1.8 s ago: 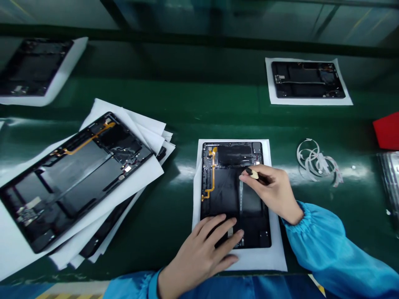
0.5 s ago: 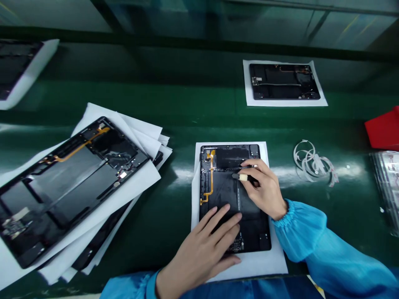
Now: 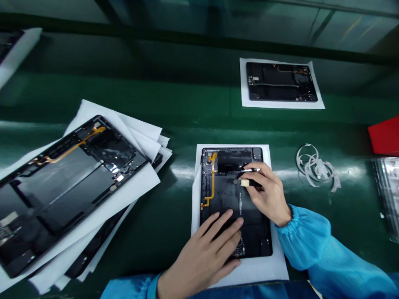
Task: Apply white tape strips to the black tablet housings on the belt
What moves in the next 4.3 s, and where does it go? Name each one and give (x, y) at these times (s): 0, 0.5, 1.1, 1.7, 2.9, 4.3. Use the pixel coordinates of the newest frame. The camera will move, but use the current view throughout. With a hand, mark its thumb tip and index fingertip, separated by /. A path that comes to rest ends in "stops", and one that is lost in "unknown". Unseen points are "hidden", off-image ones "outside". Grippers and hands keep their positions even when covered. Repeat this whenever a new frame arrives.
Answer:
black tablet housing on white sheet: (236, 201) (236, 201) (236, 201) (234, 201) (11, 59) (11, 59)
black tweezers with cream tape wrap: (246, 183) (245, 182) (254, 181) (269, 189) (274, 180) (301, 196)
left hand: (243, 261)/(240, 234) (243, 260)/(240, 233) (247, 239)/(243, 193) (194, 207)/(194, 208) (190, 69)/(186, 68) (238, 288)/(241, 278)
right hand: (251, 182)/(239, 180) (251, 181)/(239, 181) (251, 177)/(248, 165) (264, 187)/(267, 192) (268, 179)/(264, 179) (287, 194)/(279, 199)

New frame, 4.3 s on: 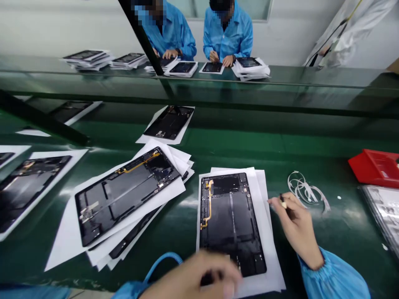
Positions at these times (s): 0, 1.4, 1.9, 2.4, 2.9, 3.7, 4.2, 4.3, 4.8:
black tweezers with cream tape wrap: (284, 205) outside outside (290, 218) (321, 218) (243, 202) (237, 203) stops
white tape backing strip: hidden (235, 267) (237, 262) (275, 206) (307, 204) hidden hidden hidden hidden
left hand: (234, 273)/(237, 272) (230, 291)/(233, 283) (228, 288)/(242, 282) unknown
right hand: (273, 201)/(270, 210) (245, 298)/(233, 274) (250, 298)/(235, 272) (287, 211)/(279, 209) (304, 215)/(301, 203) (229, 206)/(229, 208) (235, 203)/(229, 203) stops

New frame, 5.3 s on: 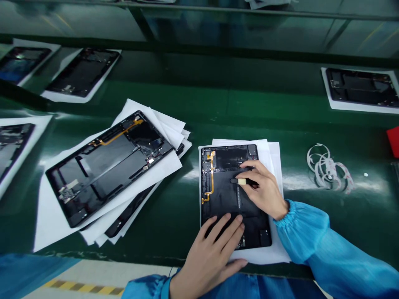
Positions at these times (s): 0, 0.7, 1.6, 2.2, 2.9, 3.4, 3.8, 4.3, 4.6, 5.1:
black tablet housing on white sheet: (235, 197) (235, 197) (235, 197) (234, 197) (224, 172) (204, 74) (211, 140) (235, 204) stops
black tweezers with cream tape wrap: (243, 181) (243, 181) (253, 174) (271, 177) (289, 191) (285, 186) (296, 183) (313, 179) (296, 181) (294, 181)
left hand: (249, 259)/(244, 228) (249, 259)/(244, 229) (245, 237)/(242, 196) (207, 190)/(205, 183) (203, 173)/(189, 157) (186, 55)/(185, 58) (181, 123)/(180, 116) (220, 194)/(222, 177) (257, 169)/(260, 166) (249, 173)/(250, 175)
right hand: (246, 181)/(236, 180) (247, 181)/(236, 180) (249, 173)/(246, 161) (265, 174)/(262, 170) (279, 188)/(277, 188) (283, 184)/(275, 184) (290, 180)/(286, 186) (296, 175)/(283, 178) (271, 177)/(271, 178) (270, 176)/(269, 177)

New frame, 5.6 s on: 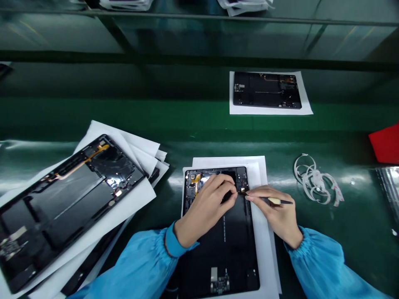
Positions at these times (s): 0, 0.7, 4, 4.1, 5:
black tweezers with cream tape wrap: (274, 200) (281, 202) (292, 205) (303, 204) (288, 209)
right hand: (249, 197)/(249, 198) (257, 196)/(256, 199) (276, 206)/(273, 206) (287, 203)/(278, 205) (262, 204)/(261, 206)

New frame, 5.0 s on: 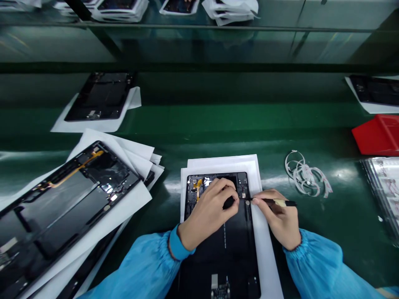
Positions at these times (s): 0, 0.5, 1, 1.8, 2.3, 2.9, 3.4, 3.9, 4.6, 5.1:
black tweezers with cream tape wrap: (279, 203) (274, 203) (280, 203) (226, 203) outside outside (267, 236) (346, 204) (245, 223) (242, 206)
white tape backing strip: hidden hidden hidden hidden (221, 282) (232, 274) (247, 242) (323, 187) hidden hidden
left hand: (234, 199)/(237, 203) (234, 198)/(237, 202) (234, 198)/(237, 204) (202, 269)/(205, 276) outside outside/(237, 292) unknown
right hand: (256, 200)/(255, 202) (250, 201)/(249, 201) (257, 201)/(256, 202) (227, 206)/(222, 207) outside outside/(241, 285) (273, 220)/(266, 217) (332, 205)/(324, 190) (226, 225)/(222, 224) (227, 208)/(226, 207)

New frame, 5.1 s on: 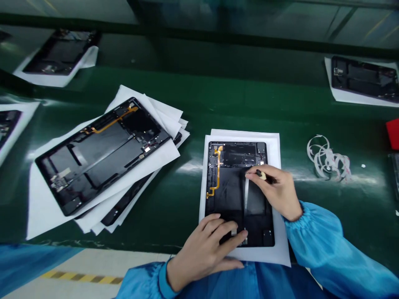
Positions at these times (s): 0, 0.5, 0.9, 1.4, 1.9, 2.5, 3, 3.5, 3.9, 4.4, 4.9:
black tweezers with cream tape wrap: (262, 175) (251, 174) (250, 175) (249, 176) (248, 176) (248, 175) (252, 174) (258, 170) (251, 170) (249, 170) (253, 168)
left hand: (245, 265)/(245, 234) (244, 253)/(247, 237) (244, 250)/(248, 236) (243, 249)/(248, 234) (244, 249)/(245, 222) (244, 244)/(242, 202) (242, 228)/(244, 201) (240, 226)/(245, 201) (240, 220)/(244, 200) (238, 217)/(244, 200) (243, 206)/(246, 180)
right hand: (248, 175)/(247, 175) (253, 175)/(243, 171) (255, 176)/(244, 172) (254, 176)/(243, 172) (254, 177)/(242, 173) (254, 175)/(242, 171) (252, 175)/(245, 172) (253, 171)/(247, 171) (253, 170)/(244, 168) (252, 171)/(243, 168) (254, 168)/(249, 163)

